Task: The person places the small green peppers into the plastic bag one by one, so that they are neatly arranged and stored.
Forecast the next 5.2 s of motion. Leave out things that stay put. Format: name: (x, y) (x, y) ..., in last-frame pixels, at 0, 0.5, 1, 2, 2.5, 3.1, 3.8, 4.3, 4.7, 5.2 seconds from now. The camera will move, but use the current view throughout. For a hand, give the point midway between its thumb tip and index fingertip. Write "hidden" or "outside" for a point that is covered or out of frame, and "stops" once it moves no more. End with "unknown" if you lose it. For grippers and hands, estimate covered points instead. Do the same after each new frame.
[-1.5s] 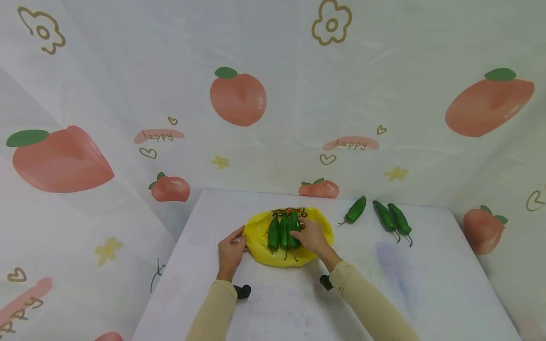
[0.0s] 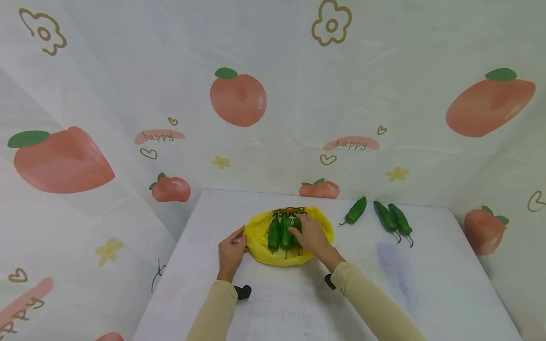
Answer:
right hand: (291, 223) (291, 221) (299, 221) (321, 215) (333, 212) (345, 211) (352, 210) (355, 209) stops

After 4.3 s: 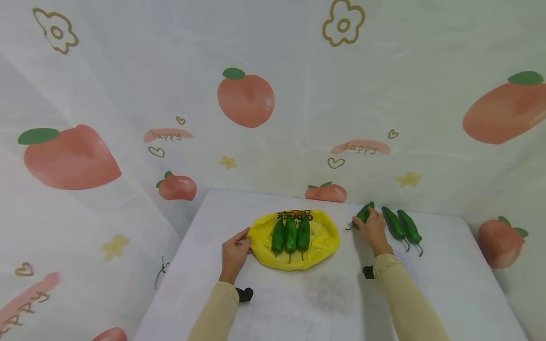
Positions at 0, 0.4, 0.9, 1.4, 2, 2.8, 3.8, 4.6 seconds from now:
small green pepper: (363, 214) (363, 214) (363, 214) (362, 218) (364, 220) (362, 219) (350, 213) (330, 214)
right hand: (362, 214) (364, 212) (365, 214) (366, 217) (369, 219) (366, 216) (353, 210) (332, 211)

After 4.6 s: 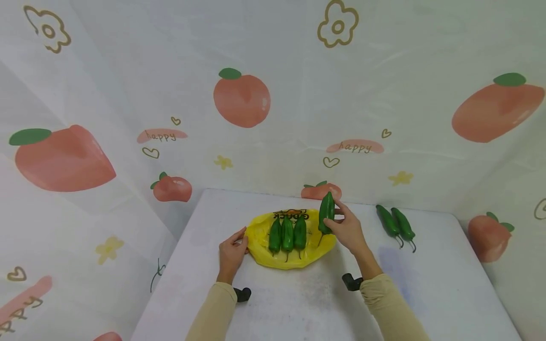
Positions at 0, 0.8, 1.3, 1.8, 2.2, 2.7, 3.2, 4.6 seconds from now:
small green pepper: (327, 212) (309, 217) (299, 218) (289, 222) (284, 225) (281, 228) stops
right hand: (328, 210) (310, 214) (299, 216) (289, 220) (283, 223) stops

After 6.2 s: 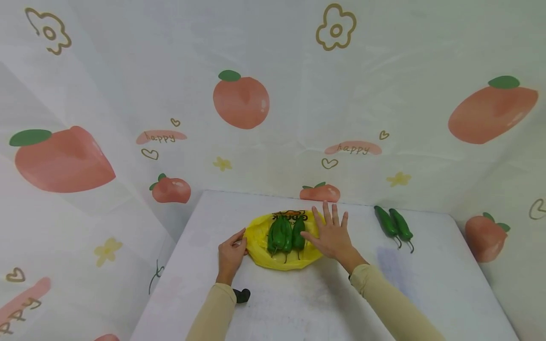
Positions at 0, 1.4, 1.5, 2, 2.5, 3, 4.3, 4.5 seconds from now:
right hand: (306, 222) (341, 219) (343, 218) (357, 219) (368, 220) (380, 220) (384, 223) (384, 223)

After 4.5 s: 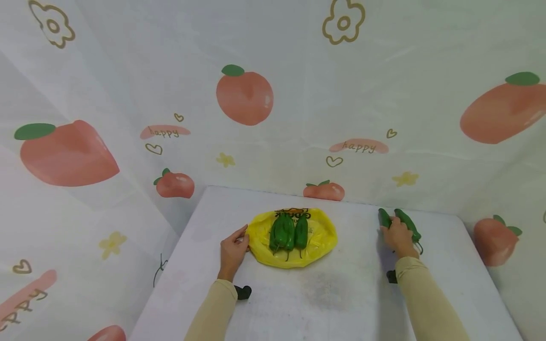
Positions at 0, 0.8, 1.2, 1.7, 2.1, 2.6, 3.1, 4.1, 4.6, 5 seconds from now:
slender green pepper: (386, 223) (384, 224) (378, 222) (372, 219) (365, 219) (362, 214) (350, 213) (326, 219) (314, 218) (302, 222)
right hand: (389, 224) (388, 226) (383, 222) (375, 218) (368, 217) (364, 212) (351, 211) (327, 219) (314, 218) (302, 222)

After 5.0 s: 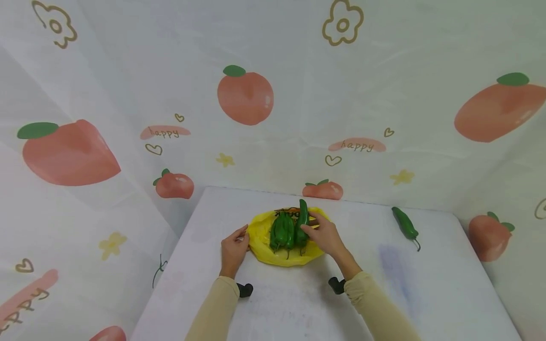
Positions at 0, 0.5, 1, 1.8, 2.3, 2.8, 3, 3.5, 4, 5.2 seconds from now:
slender green pepper: (303, 220) (297, 224) (294, 226) stops
right hand: (302, 221) (295, 225) (293, 227) (293, 228) (293, 225) (298, 220) (300, 221) (307, 222) (321, 220) (358, 223)

